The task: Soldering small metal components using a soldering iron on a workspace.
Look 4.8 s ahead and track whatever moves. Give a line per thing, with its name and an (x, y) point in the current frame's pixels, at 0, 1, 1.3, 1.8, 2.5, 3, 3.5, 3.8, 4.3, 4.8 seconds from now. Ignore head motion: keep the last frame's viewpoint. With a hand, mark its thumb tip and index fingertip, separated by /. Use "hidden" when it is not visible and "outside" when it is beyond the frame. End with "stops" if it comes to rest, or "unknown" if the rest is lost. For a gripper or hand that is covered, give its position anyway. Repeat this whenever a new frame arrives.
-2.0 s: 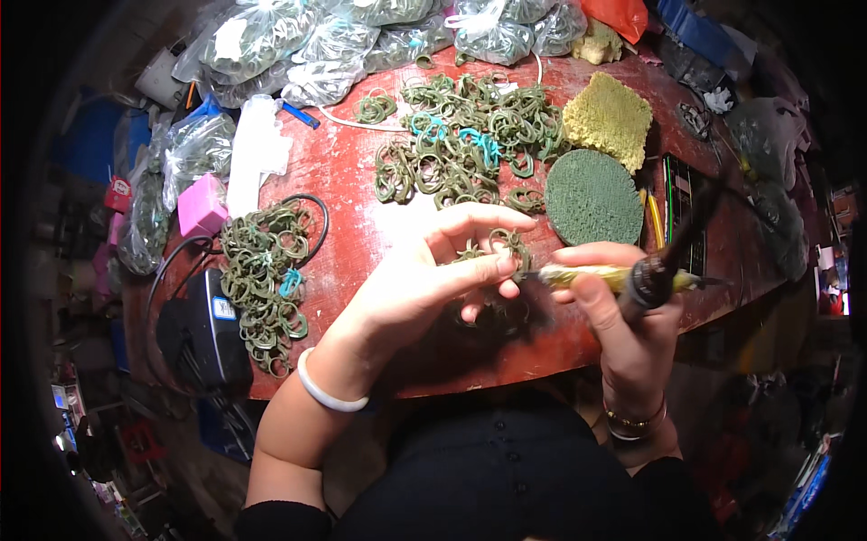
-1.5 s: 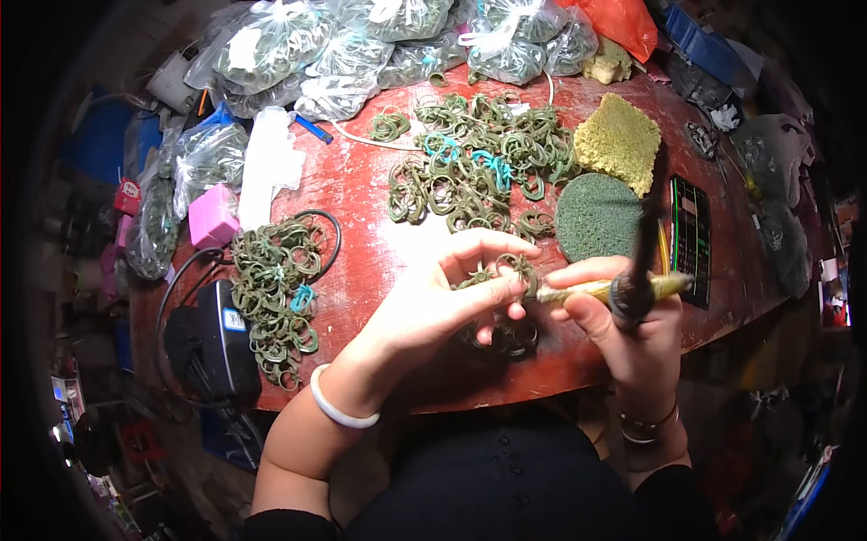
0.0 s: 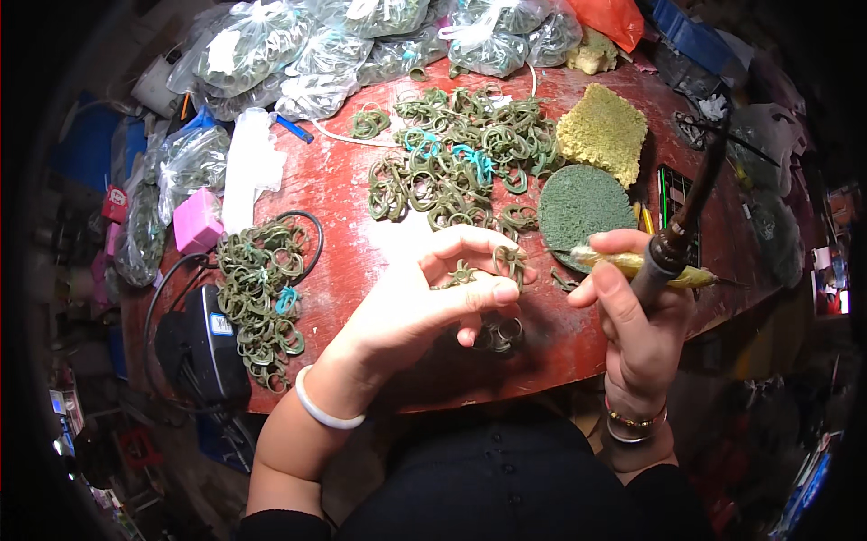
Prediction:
black soldering iron: (672, 243) (662, 191) (616, 216) (514, 197) (551, 195) (559, 209) (657, 194) (619, 248) (631, 279) (613, 257)
yellow-handled craft knife: (639, 266) (692, 245) (652, 262) (571, 256) (605, 266) (610, 269) (691, 245) (657, 287) (602, 289) (625, 284)
bunch of olive-green rings: (493, 269) (474, 269) (436, 272) (435, 270) (480, 265) (494, 266) (484, 260) (485, 262) (486, 270) (480, 270)
left hand: (513, 291)/(518, 257) (503, 278)/(508, 244) (465, 238)/(463, 238) (466, 242)/(465, 247) (498, 271)/(485, 254) (507, 270)/(500, 266) (502, 273)/(486, 265) (503, 274)/(496, 249) (510, 287)/(498, 263) (509, 285)/(492, 261)
right hand: (593, 272)/(596, 241) (666, 226)/(677, 208) (614, 250)/(631, 228) (521, 259)/(537, 227) (549, 254)/(567, 222) (548, 264)/(562, 231) (672, 221)/(686, 209) (623, 283)/(637, 252) (555, 297)/(564, 263) (542, 283)/(548, 259)

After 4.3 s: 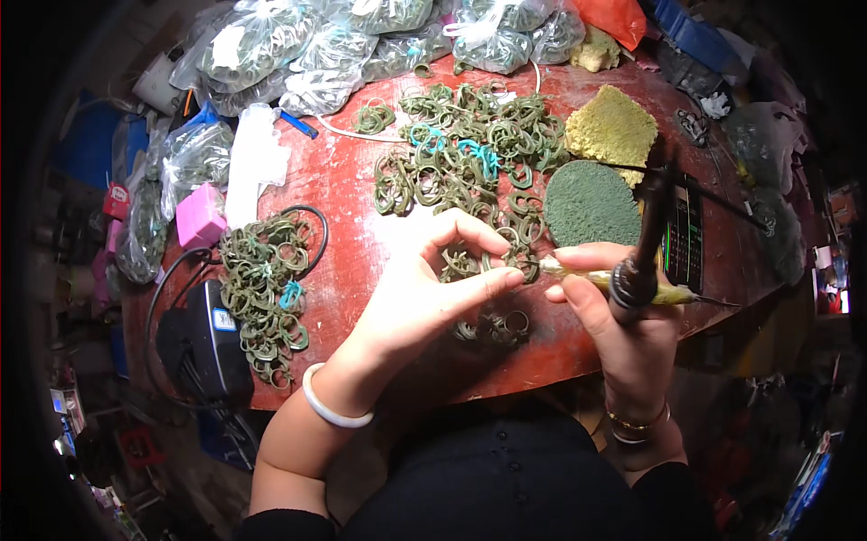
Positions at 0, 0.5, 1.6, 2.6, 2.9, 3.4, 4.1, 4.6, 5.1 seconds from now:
black soldering iron: (638, 270) (620, 249) (702, 248) (646, 248) (595, 298) (675, 237) (609, 237) (615, 235) (639, 216)
yellow-handled craft knife: (610, 281) (632, 276) (663, 265) (680, 280) (635, 316) (618, 269) (597, 264) (595, 257) (588, 248)
bunch of olive-green rings: (493, 262) (487, 262) (495, 257) (490, 259) (498, 253) (489, 252) (488, 244) (483, 236) (480, 246)
left hand: (517, 279)/(505, 256) (516, 278)/(500, 254) (514, 271)/(511, 250) (514, 269)/(515, 229) (504, 263)/(509, 225) (487, 258)/(500, 228) (503, 256)/(503, 223) (493, 246)/(493, 216) (493, 250)/(494, 219)
right hand: (563, 289)/(572, 255) (550, 276)/(555, 252) (625, 262)/(625, 241) (644, 278)/(663, 265) (595, 326)/(614, 307) (603, 286)/(582, 237) (548, 264)/(558, 234) (555, 259)/(557, 234) (558, 245)/(552, 216)

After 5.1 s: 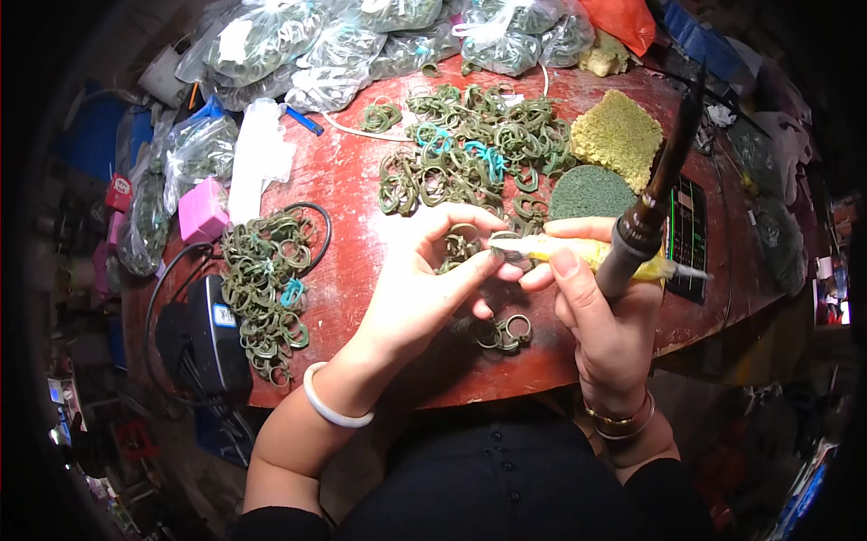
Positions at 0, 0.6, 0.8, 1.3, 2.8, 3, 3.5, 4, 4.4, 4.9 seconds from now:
black soldering iron: (642, 223) (599, 225) (589, 235) (679, 234) (679, 228) (653, 222) (662, 233) (664, 245) (672, 240) (650, 242)
yellow-handled craft knife: (591, 254) (608, 262) (602, 271) (607, 258) (620, 255) (608, 250) (617, 252) (624, 257) (635, 257) (640, 262)
bunch of olive-green rings: (482, 249) (482, 250) (479, 252) (490, 252) (504, 257) stops
left hand: (496, 254)/(497, 222) (503, 255)/(501, 228) (492, 256)/(493, 229) (490, 253)/(499, 220) (504, 267)/(519, 231) (506, 269)/(520, 236) (507, 268)/(520, 237) (508, 271)/(522, 238) (504, 269)/(523, 232) (517, 275)/(523, 233)
right hand: (561, 251)/(555, 221) (542, 262)/(542, 256) (536, 270)/(541, 258) (578, 259)/(580, 222) (607, 252)/(586, 233) (582, 248)/(564, 226) (594, 248)/(580, 227) (584, 260)/(588, 227) (601, 256)/(603, 230) (591, 264)/(605, 229)

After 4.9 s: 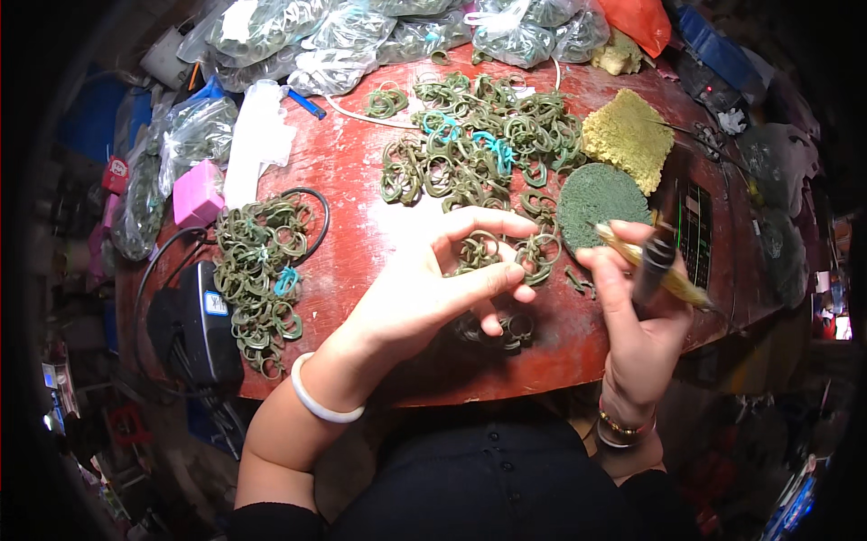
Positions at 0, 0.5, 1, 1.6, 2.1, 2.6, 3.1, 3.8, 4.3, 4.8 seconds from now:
black soldering iron: (660, 246) (584, 224) (581, 215) (662, 268) (657, 262) (661, 262) (671, 241) (561, 213) (565, 213) (539, 224)
yellow-handled craft knife: (648, 266) (624, 265) (624, 260) (629, 278) (629, 275) (629, 273) (636, 259) (617, 265) (623, 260) (605, 266)
bunch of olive-green rings: (508, 256) (510, 275) (504, 270) (499, 259) (499, 254) (501, 247) (504, 245) (494, 251) (502, 257) (498, 272)
left hand: (521, 273)/(528, 229) (534, 306)/(540, 256) (535, 296)/(538, 249) (521, 286)/(522, 236) (516, 272)/(516, 231) (509, 253)/(512, 225) (500, 238)/(507, 227) (509, 261)/(516, 218) (507, 248)/(524, 225) (507, 249)/(531, 239)
right hand: (598, 265)/(614, 230) (560, 270)/(578, 225) (564, 268)/(578, 220) (585, 274)/(588, 255) (587, 269)/(591, 249) (588, 266)/(587, 242) (599, 248)/(600, 222) (550, 249)/(566, 211) (554, 249)/(564, 211) (553, 254)/(558, 213)

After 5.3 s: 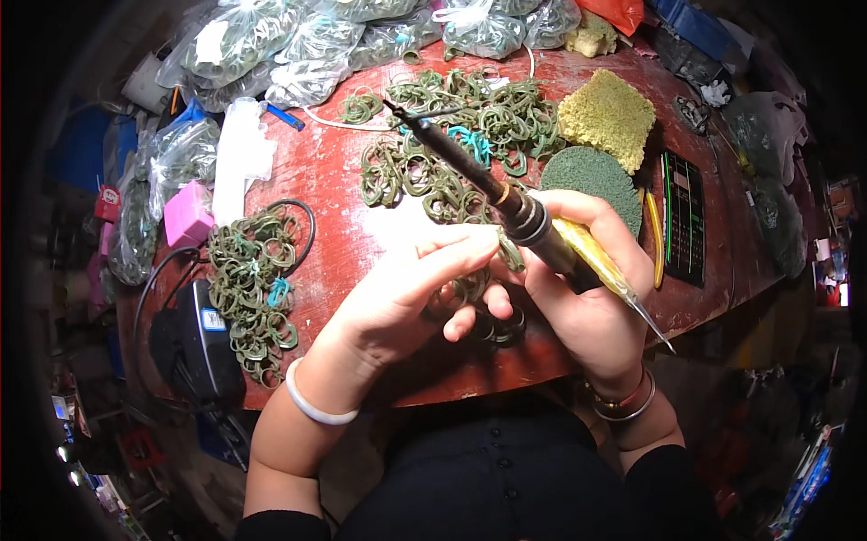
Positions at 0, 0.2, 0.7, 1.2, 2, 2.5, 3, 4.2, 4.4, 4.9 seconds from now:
black soldering iron: (519, 214) (520, 214) (533, 201) (582, 184) (660, 219) (638, 256) (612, 243) (627, 253) (625, 236) (668, 240)
yellow-handled craft knife: (592, 253) (594, 255) (596, 255) (635, 250) (640, 245) (604, 264) (601, 259) (594, 262) (595, 252) (629, 252)
bunch of olive-green rings: (485, 268) (485, 270) (457, 291) (483, 245) (480, 254) (476, 252) (478, 240) (477, 248) (474, 244) (482, 239)
left hand: (482, 236)/(511, 256) (483, 239)/(511, 262) (477, 241)/(483, 246) (498, 246)/(502, 232) (506, 262)/(499, 245) (503, 265)/(486, 248) (492, 244)/(485, 214) (496, 256)/(478, 207) (495, 256)/(480, 208) (484, 244)/(494, 199)
right hand: (533, 248)/(537, 202) (537, 247)/(542, 202) (552, 243)/(565, 206) (557, 234)/(576, 199) (587, 245)/(594, 201) (551, 267)/(566, 231) (549, 256)/(561, 221) (556, 263)/(557, 231) (556, 253)/(555, 224) (586, 244)/(588, 215)

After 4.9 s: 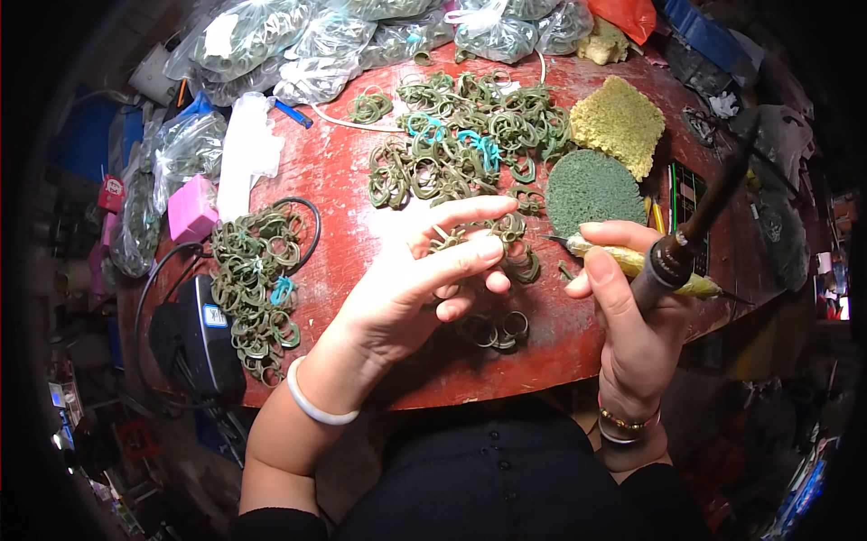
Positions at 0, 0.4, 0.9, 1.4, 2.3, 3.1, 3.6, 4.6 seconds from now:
black soldering iron: (675, 253) (682, 217) (631, 273) (631, 283) (630, 268) (663, 266) (623, 281) (690, 184)
yellow-handled craft knife: (635, 264) (696, 265) (665, 290) (659, 302) (604, 277) (624, 276) (618, 284) (714, 238)
bunch of olive-green rings: (490, 245) (482, 242) (490, 245) (494, 258) (487, 278) (493, 267) (494, 262) (483, 249)
left hand: (492, 250)/(503, 204) (493, 253)/(502, 205) (497, 250)/(504, 223) (508, 259)/(517, 238) (523, 284)/(525, 261) (503, 265)/(518, 256) (510, 270)/(516, 241) (490, 239)/(501, 223)
right hand: (594, 254)/(596, 225) (646, 233)/(660, 208) (628, 295)/(649, 279) (622, 302)/(635, 276) (575, 268)/(571, 246) (571, 278)/(583, 261) (566, 280)/(576, 252) (679, 213)/(690, 199)

